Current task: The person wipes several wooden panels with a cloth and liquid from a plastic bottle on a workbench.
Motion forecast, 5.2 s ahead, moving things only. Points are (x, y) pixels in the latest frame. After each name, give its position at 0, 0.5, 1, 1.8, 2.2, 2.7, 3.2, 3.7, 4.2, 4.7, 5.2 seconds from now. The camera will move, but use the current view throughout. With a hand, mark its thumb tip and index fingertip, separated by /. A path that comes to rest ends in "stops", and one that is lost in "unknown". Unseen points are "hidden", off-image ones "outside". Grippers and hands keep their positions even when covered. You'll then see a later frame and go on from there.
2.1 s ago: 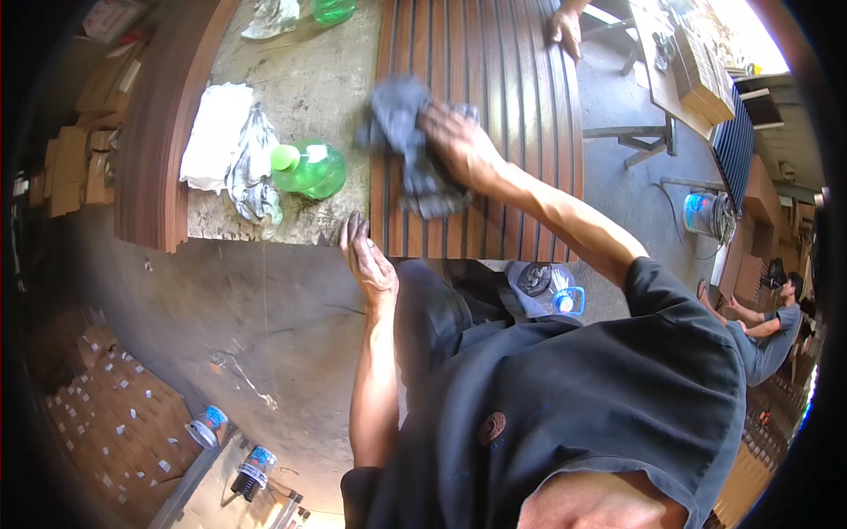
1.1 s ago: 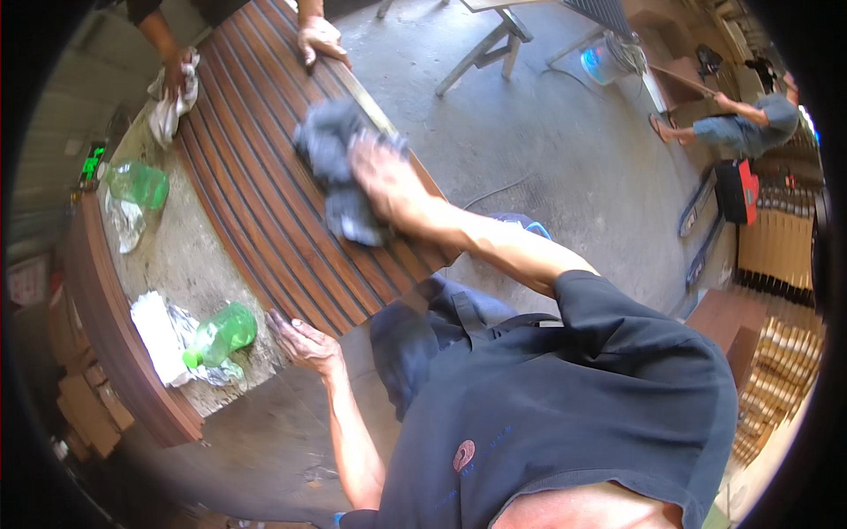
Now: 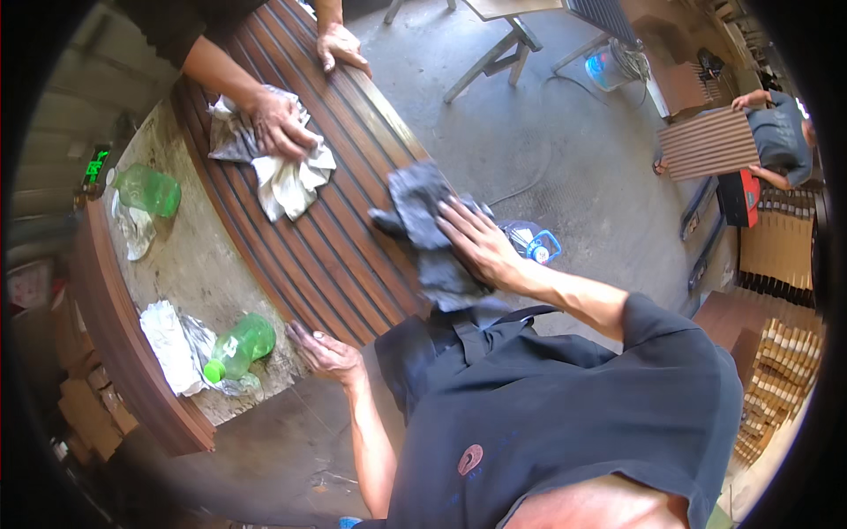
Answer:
dark gray cloth: (434, 235) (384, 243) (263, 226) (356, 313) (298, 286) (349, 259) (364, 242) (339, 262) (272, 166) (211, 217) (178, 309)
left hand: (316, 331)/(294, 319) (320, 331)/(297, 324) (319, 333)/(294, 327) (321, 332)/(290, 331) (320, 327)/(294, 325) (314, 329)/(295, 318) (314, 332)/(292, 322) (316, 331)/(295, 320) (318, 326)/(295, 314) (323, 323)/(299, 315) (252, 384)/(231, 391)
right hand: (453, 233)/(434, 205) (407, 244)/(380, 221) (283, 221)/(259, 207) (380, 303)/(351, 303) (322, 275)/(295, 270) (384, 247)/(356, 232) (398, 236)/(374, 218) (368, 261)/(341, 242) (310, 157)/(291, 138) (283, 137)/(270, 128) (237, 216)/(227, 198)

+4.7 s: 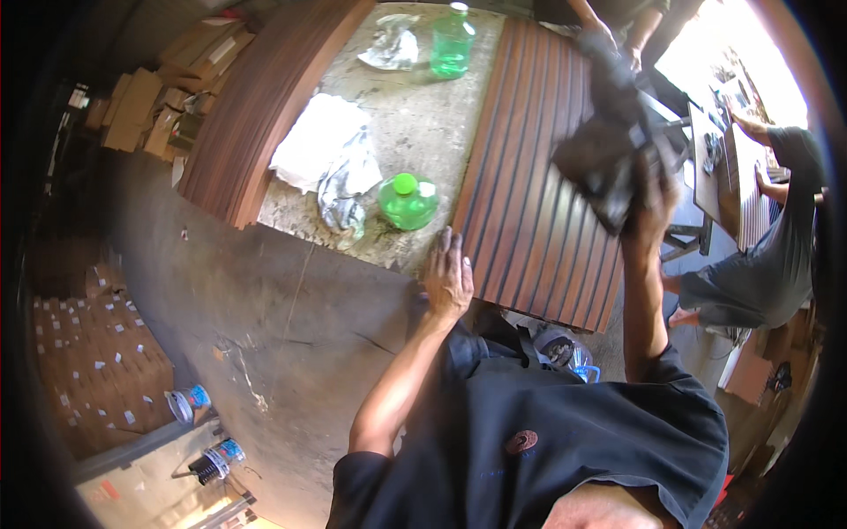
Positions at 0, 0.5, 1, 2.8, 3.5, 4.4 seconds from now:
dark gray cloth: (615, 139) (383, 120) stops
stained white rag: (348, 189) (348, 189) (304, 238) (540, 256) (527, 231) (568, 226)
green bottle with green cap: (408, 201) (408, 201) (408, 201) (414, 200) (440, 193) (419, 171)
left hand: (462, 257)/(455, 234) (346, 230)/(321, 214) (295, 238)/(295, 227) (413, 215)/(383, 180) (445, 202)/(443, 185) (424, 180)/(426, 170)
right hand: (636, 153)/(629, 139) (511, 137)/(511, 120) (403, 308)/(406, 281) (556, 259)/(566, 258) (526, 259)/(527, 257) (585, 230)/(591, 222)

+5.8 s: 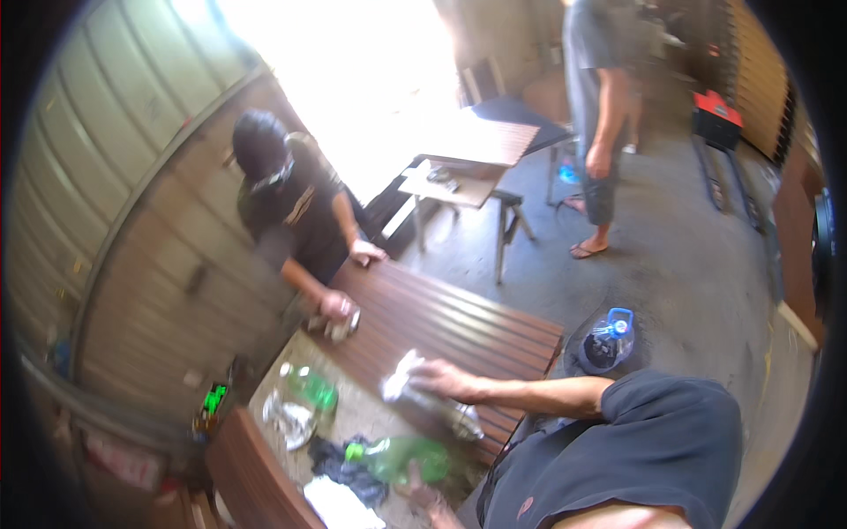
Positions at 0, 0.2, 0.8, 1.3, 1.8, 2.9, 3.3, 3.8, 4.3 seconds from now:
stained white rag: (427, 394) (403, 426) (455, 374) (452, 384) (451, 384) (453, 384) (478, 335) (432, 377) (413, 372)
green bottle with green cap: (404, 459) (414, 450) (447, 417) (436, 439) (438, 436) (439, 423) (382, 503) (389, 517) (390, 517)
right hand: (409, 383)/(403, 376) (397, 382)/(388, 380) (480, 350)/(479, 345) (479, 358)/(476, 350) (478, 358)/(475, 350) (470, 365)/(475, 350) (481, 333)/(467, 324) (420, 398)/(408, 371) (443, 413)/(423, 390)

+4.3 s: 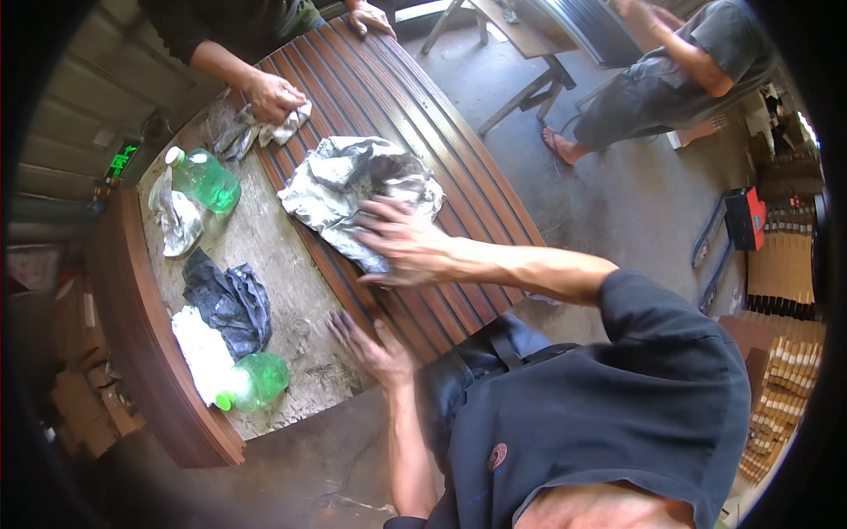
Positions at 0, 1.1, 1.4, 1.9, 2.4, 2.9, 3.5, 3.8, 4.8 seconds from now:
stained white rag: (360, 198) (485, 223) (404, 96) (415, 121) (400, 198) (392, 279) (346, 235) (327, 205) (396, 183)
left hand: (382, 321)/(346, 310) (387, 309)/(358, 291) (381, 308)/(353, 294) (376, 310)/(355, 292) (377, 305)/(353, 293) (379, 345)/(351, 339) (377, 343)/(352, 338) (378, 343)/(354, 338) (368, 334)/(341, 327)
right hand: (371, 274)/(360, 229) (490, 255)/(473, 229) (394, 130)/(389, 113) (417, 169)/(419, 167) (405, 232)/(389, 223) (417, 304)/(380, 306) (356, 256)/(323, 259) (356, 245)/(325, 243) (401, 227)/(370, 209)

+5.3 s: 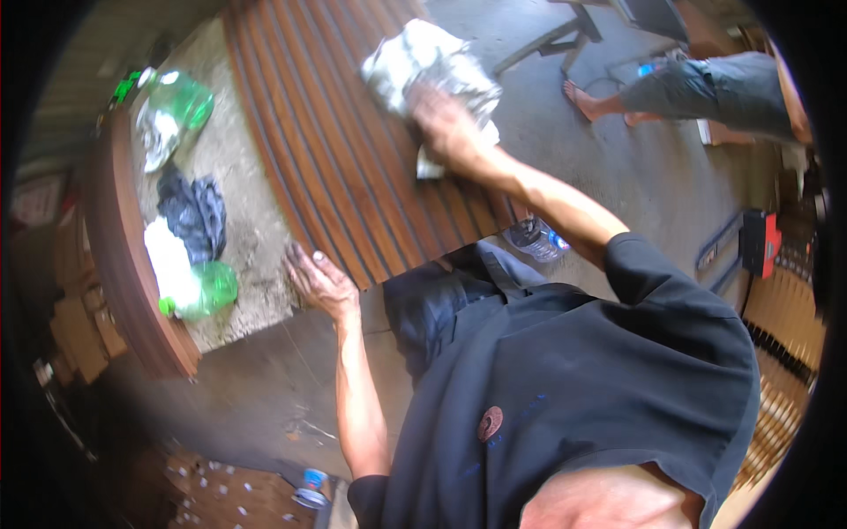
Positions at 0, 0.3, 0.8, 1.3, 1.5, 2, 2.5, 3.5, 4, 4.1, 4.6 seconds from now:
stained white rag: (433, 87) (447, 147) (441, 131) (385, 146) (371, 123) (369, 208) (292, 143) (405, 113) (350, 48) (345, 134) (372, 271)
left hand: (318, 252)/(296, 241) (316, 255)/(294, 243) (315, 259)/(292, 247) (316, 264)/(292, 252) (318, 259)/(295, 247) (324, 262)/(295, 251) (311, 269)/(286, 265) (316, 265)/(302, 256) (316, 264)/(299, 256) (315, 264)/(298, 256) (284, 286)/(307, 261)
right hand: (433, 138)/(409, 110) (449, 192)/(421, 163) (448, 172)/(421, 140) (394, 185)/(363, 164) (375, 148)/(342, 131) (392, 249)/(352, 237) (316, 181)/(282, 179) (430, 167)/(381, 133) (348, 89)/(324, 66) (353, 176)/(321, 159) (378, 257)/(350, 248)

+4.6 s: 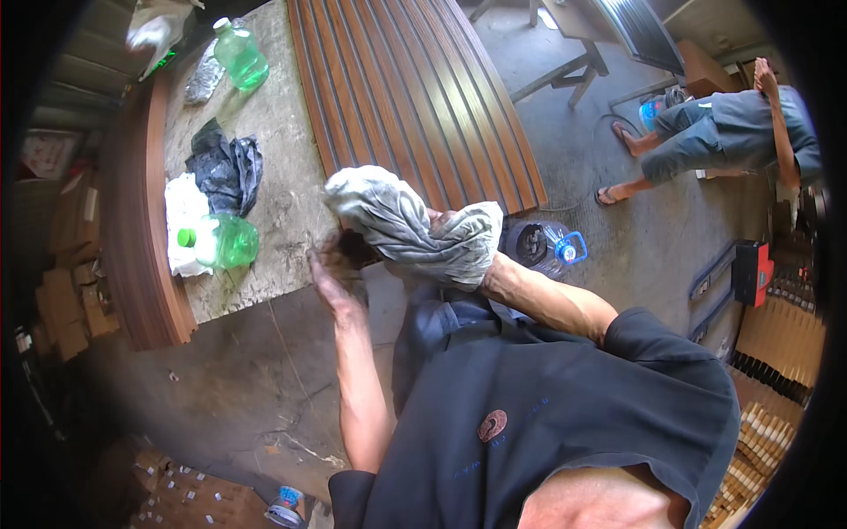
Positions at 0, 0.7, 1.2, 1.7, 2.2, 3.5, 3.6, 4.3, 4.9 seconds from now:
stained white rag: (413, 227) (314, 192) (374, 193) (350, 154) (340, 149) (313, 116) (312, 118) (362, 205) (391, 186)
left hand: (309, 248)/(334, 232) (347, 209)/(334, 212) (399, 205)/(362, 180) (383, 178)/(358, 155) (352, 173)/(339, 158) (333, 126)/(326, 118) (334, 130)/(326, 121) (380, 210)/(374, 190) (417, 201)/(414, 180)
right hand: (421, 216)/(396, 201) (426, 152)/(427, 117) (435, 152)/(438, 118) (441, 149)/(444, 116) (419, 168)/(423, 130) (426, 163)/(427, 125) (425, 164)/(426, 126) (442, 153)/(445, 119) (442, 153)/(442, 120)

